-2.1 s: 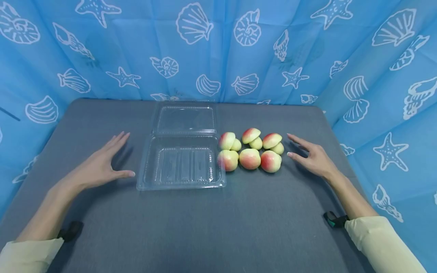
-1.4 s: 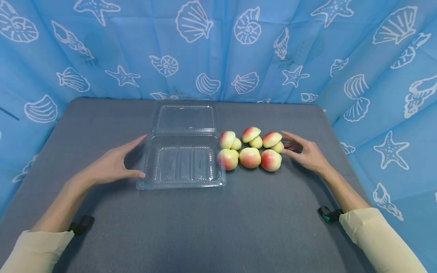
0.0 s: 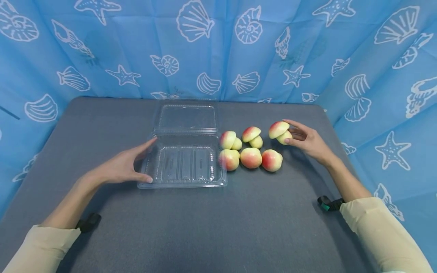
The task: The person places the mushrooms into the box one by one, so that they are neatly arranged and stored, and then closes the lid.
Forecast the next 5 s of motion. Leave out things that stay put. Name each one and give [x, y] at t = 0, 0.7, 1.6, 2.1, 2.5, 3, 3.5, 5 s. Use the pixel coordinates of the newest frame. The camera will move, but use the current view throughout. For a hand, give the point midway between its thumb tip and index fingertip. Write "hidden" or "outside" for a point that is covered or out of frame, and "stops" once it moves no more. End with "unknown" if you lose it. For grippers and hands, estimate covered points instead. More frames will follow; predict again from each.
red and yellow toy mushroom: [281, 132] [269, 128] [236, 123] [220, 125] [204, 130] [185, 137] [174, 143] [168, 150]
right hand: [288, 131] [278, 126] [243, 121] [227, 122] [211, 128] [192, 135] [181, 140] [177, 147]

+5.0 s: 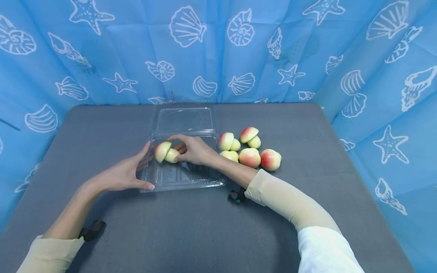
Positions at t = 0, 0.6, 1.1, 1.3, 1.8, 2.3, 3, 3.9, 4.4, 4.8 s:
right hand: [174, 150] [181, 144] [191, 141] [197, 138] [215, 137] [232, 136] [257, 139] [278, 149] [278, 154] [277, 156]

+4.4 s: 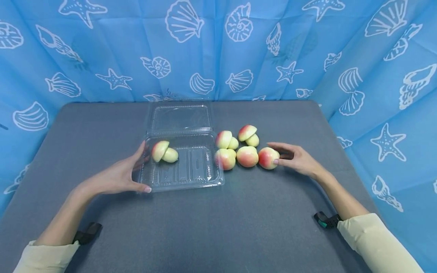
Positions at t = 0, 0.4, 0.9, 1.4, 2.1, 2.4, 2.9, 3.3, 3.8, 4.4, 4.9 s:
red and yellow toy mushroom: [269, 158] [269, 159] [270, 153] [267, 146] [252, 143] [239, 145] [215, 149] [200, 150] [180, 158] [169, 164] [165, 169]
right hand: [277, 153] [275, 154] [279, 149] [275, 142] [259, 139] [246, 140] [220, 146] [204, 148] [184, 155] [172, 162] [168, 167]

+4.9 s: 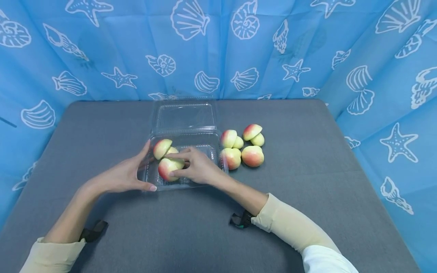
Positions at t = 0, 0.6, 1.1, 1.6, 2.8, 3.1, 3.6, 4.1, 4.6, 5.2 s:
right hand: [173, 166] [173, 170] [181, 163] [195, 153] [247, 144] [253, 145] [260, 148] [261, 151] [260, 152] [263, 148]

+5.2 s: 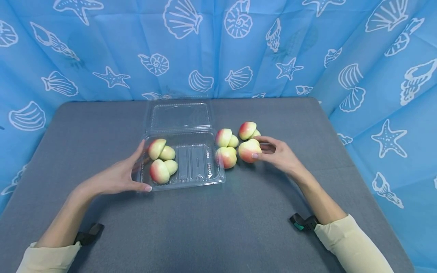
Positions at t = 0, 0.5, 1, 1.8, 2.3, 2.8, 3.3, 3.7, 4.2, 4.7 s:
red and yellow toy mushroom: [250, 151] [244, 148] [230, 147] [200, 155] [188, 161] [183, 170] stops
right hand: [258, 147] [252, 144] [237, 144] [207, 151] [195, 158] [188, 166] [187, 167] [188, 162] [200, 153] [219, 148]

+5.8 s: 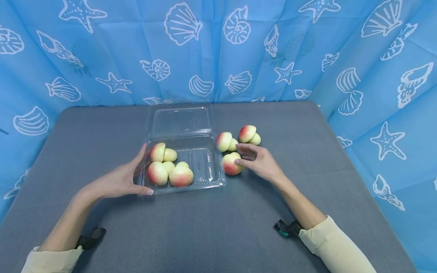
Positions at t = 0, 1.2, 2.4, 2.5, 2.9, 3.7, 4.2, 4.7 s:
red and yellow toy mushroom: [233, 164] [235, 162] [218, 159] [215, 160] [208, 166] [205, 172] [206, 172] [200, 167]
right hand: [240, 154] [241, 158] [224, 155] [220, 157] [213, 163] [208, 169] [209, 168] [214, 162]

